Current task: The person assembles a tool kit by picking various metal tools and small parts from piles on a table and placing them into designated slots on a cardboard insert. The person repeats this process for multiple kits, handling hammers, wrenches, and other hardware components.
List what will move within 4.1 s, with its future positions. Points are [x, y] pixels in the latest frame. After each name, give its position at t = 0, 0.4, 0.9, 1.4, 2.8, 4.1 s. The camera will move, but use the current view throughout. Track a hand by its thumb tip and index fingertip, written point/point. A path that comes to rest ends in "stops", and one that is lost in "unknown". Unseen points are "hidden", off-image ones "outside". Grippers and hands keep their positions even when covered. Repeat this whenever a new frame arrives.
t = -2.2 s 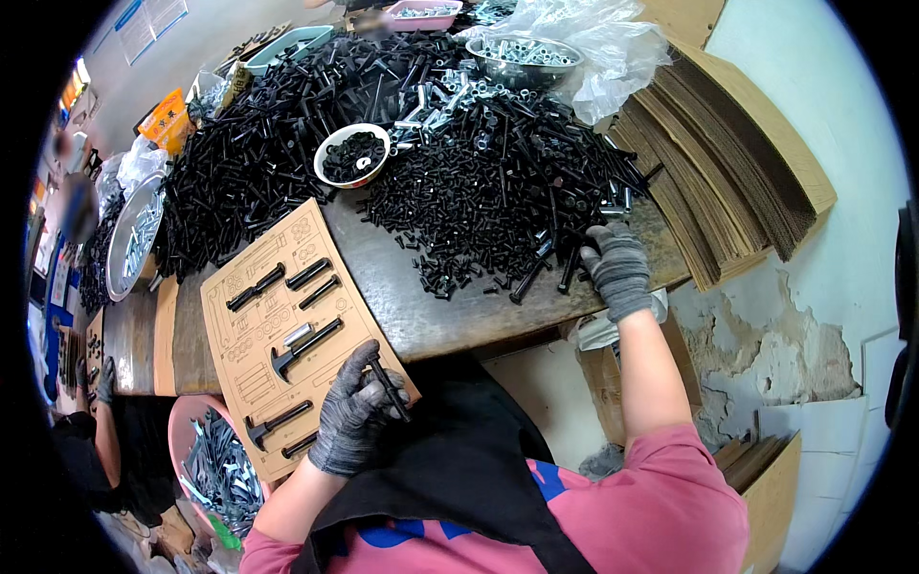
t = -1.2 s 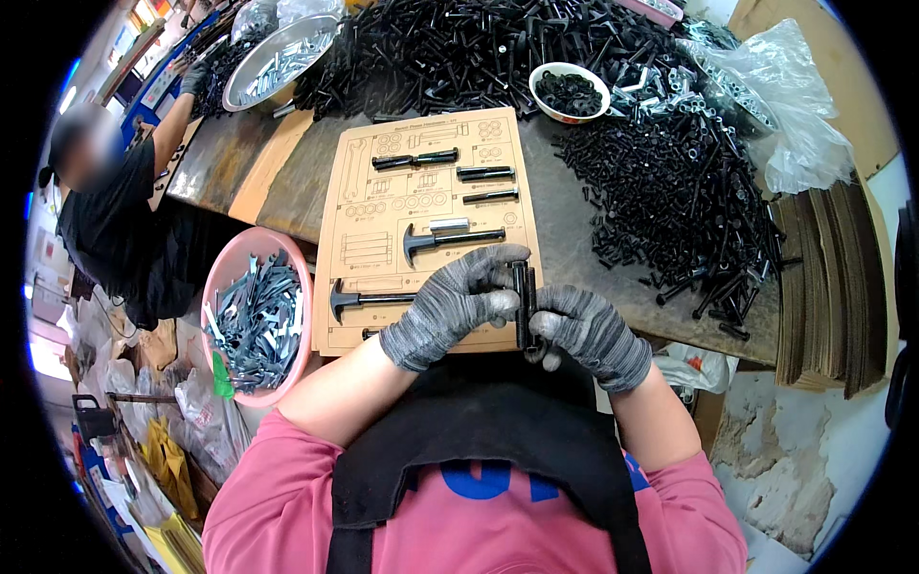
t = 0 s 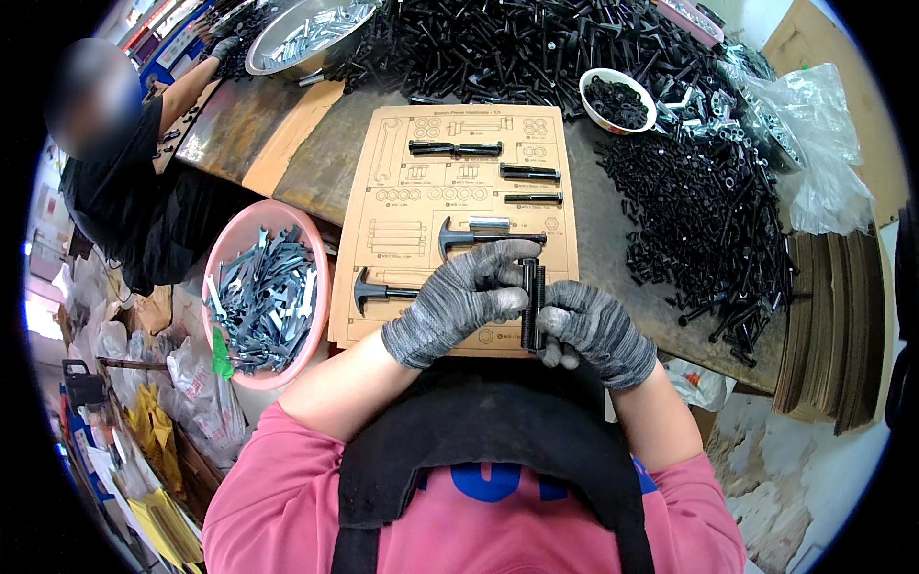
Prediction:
long black bolt: [528, 303] [513, 311] [593, 269] [631, 265] [603, 245] [603, 245]
long black bolt: [540, 306] [525, 314] [604, 271] hidden [616, 247] [616, 247]
left hand: [527, 304]/[531, 251] [514, 312]/[519, 259] [407, 235]/[405, 197] [370, 278]/[372, 262] [503, 307]/[507, 278] [461, 177]/[467, 171]
right hand: [541, 312]/[530, 317] [524, 317]/[514, 318] [592, 279]/[590, 273] [635, 259]/[648, 245] [668, 292]/[677, 274] [662, 263]/[661, 245]

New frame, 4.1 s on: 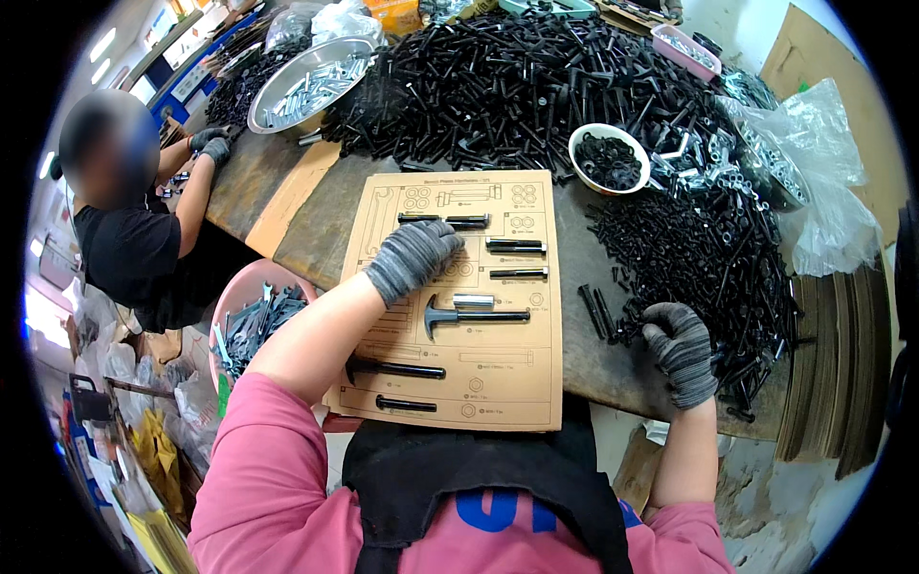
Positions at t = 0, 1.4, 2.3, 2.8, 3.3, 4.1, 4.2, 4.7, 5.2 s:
bunch of small black screws: hidden hidden hidden hidden [629, 266] [447, 244] [415, 241] [405, 244] [394, 248]
left hand: [450, 250]/[456, 242] [444, 266]/[453, 240] [458, 258]/[458, 232] [601, 285]/[613, 271] [606, 275]/[616, 269] [489, 250]/[492, 237] [408, 250]/[413, 240] [419, 255]/[433, 221] [382, 245]/[384, 230]
right hand: [652, 331]/[651, 313] [475, 241]/[475, 237] [611, 276]/[613, 261] [624, 343]/[638, 326] [629, 342]/[631, 335] [640, 356]/[641, 347] [641, 361]/[640, 349] [567, 306]/[566, 298] [420, 242]/[419, 235]

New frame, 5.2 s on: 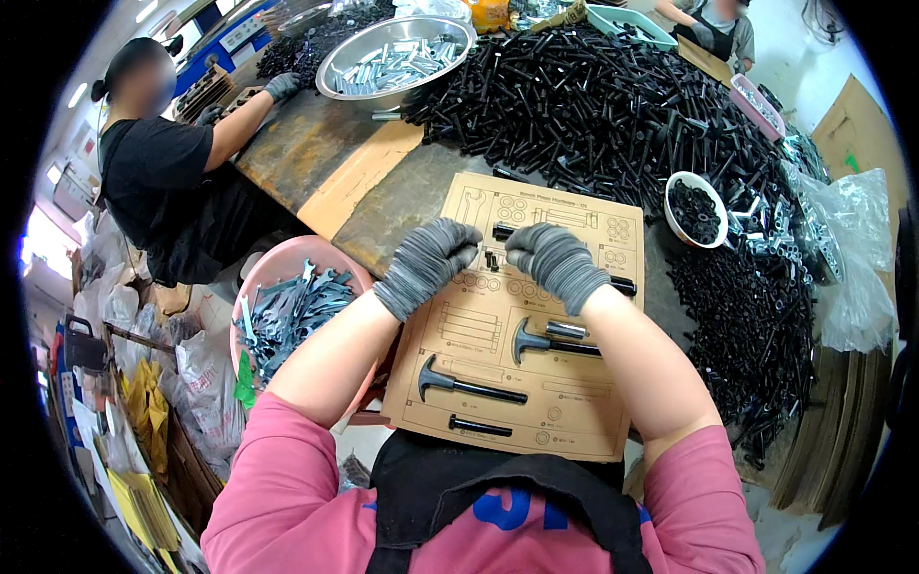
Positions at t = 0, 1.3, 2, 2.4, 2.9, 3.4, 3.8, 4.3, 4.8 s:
flat silver wrenches: hidden hidden hidden [286, 259] [497, 366] [586, 358] [619, 341] [558, 305] [462, 199]
left hand: [473, 253]/[477, 237] [336, 270]/[331, 258] [305, 287]/[299, 284] [327, 265]/[341, 257] [507, 342]/[526, 329] [570, 324]/[583, 328] [584, 323]/[592, 308] [545, 276]/[552, 257] [450, 192]/[457, 185]
right hand: [511, 257]/[508, 248] [554, 275]/[550, 261] [542, 295]/[538, 281] [484, 314]/[478, 299] [540, 301]/[529, 280] [594, 289]/[585, 272] [635, 274]/[626, 261] [567, 330]/[568, 327] [651, 265]/[651, 254]

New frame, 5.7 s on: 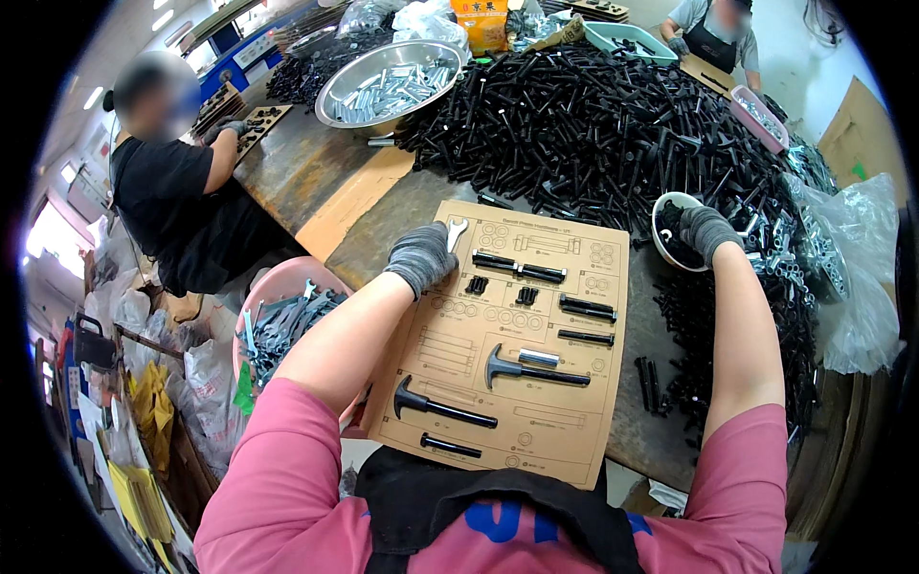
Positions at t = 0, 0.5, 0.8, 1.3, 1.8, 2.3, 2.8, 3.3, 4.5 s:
bunch of black washers: hidden [681, 227] [675, 233] [687, 226] [502, 218] [497, 217] [501, 231] stops
left hand: [450, 259]/[440, 248] [432, 249]/[435, 243] [432, 250]/[438, 248] [436, 250]/[444, 246] [490, 233]/[493, 209] [499, 221]/[499, 210] [487, 219]/[488, 204] [503, 242]/[493, 231] [485, 240]/[492, 233]
right hand: [676, 229]/[674, 219] [687, 237]/[683, 226] [678, 241]/[680, 232] [688, 221]/[687, 214] [514, 216]/[508, 220] [501, 210]/[498, 211] [512, 244]/[515, 232] [526, 238]/[524, 232] [537, 209]/[542, 205]

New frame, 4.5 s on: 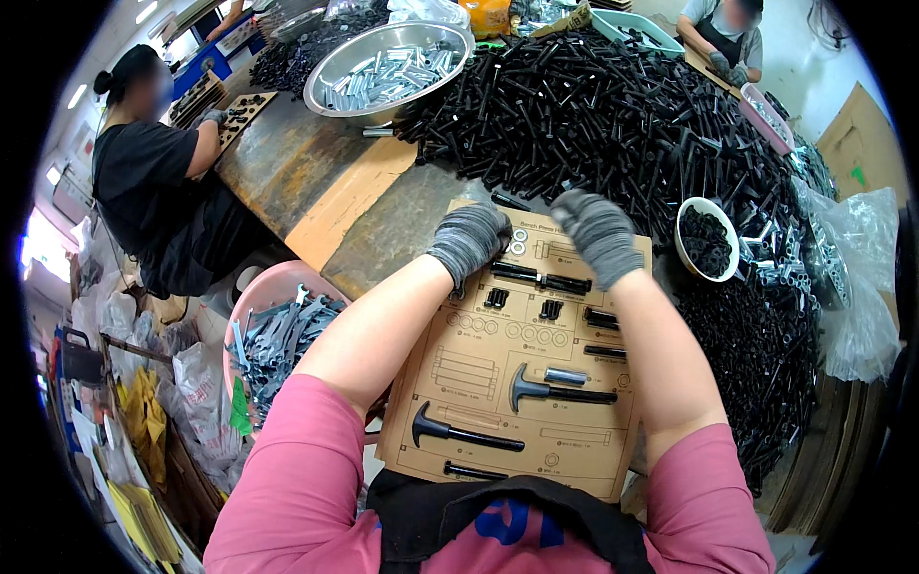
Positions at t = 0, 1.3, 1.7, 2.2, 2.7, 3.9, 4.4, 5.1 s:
printed cardboard insert with hardware: [523, 356] [522, 362] [515, 364] [415, 331] [332, 286] [292, 223] stops
bunch of black washers: [515, 241] [307, 172] [307, 172] [307, 172] [307, 172] [307, 172] [307, 172] hidden
empty printed cardboard inserts: hidden hidden hidden [554, 370] [554, 370] [510, 345] [524, 352] [513, 390]
left hand: [497, 244]/[503, 236] [382, 438]/[378, 421] [371, 423]/[378, 417] [271, 371]/[280, 358] [287, 374]/[299, 353] [343, 318]/[339, 297] [415, 353]/[400, 309] [398, 391]/[385, 344]
right hand: [556, 211]/[559, 206] [646, 404]/[634, 384] [638, 408]/[622, 392] [526, 413]/[507, 390] [407, 350]/[394, 329] [641, 353]/[642, 331] [625, 354]/[630, 340] [609, 432]/[616, 410]

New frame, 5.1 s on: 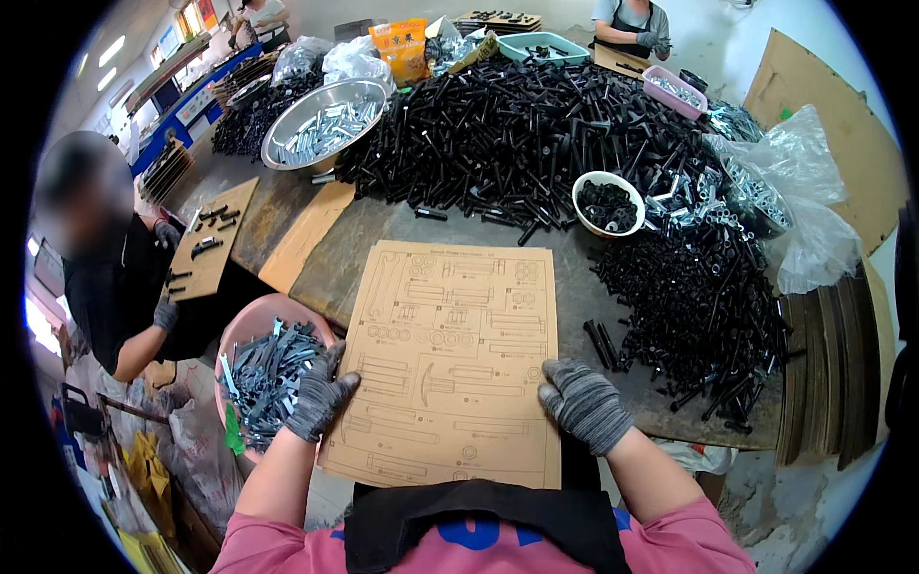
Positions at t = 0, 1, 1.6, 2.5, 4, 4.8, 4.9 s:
empty printed cardboard inserts: [448, 362] [453, 339] [465, 333] [467, 340] hidden hidden hidden
stack of printed cardboard sheets: [867, 352] [867, 352] [879, 351] [872, 357] [463, 339] [439, 336] [440, 336]
left hand: [356, 380]/[342, 344] [322, 342]/[318, 322] [353, 303]/[348, 278] [363, 318]/[359, 293] [365, 309]/[359, 287] [350, 350]/[345, 324] [350, 350]/[344, 322]
right hand: [545, 386]/[550, 368] [714, 350]/[728, 328] unknown

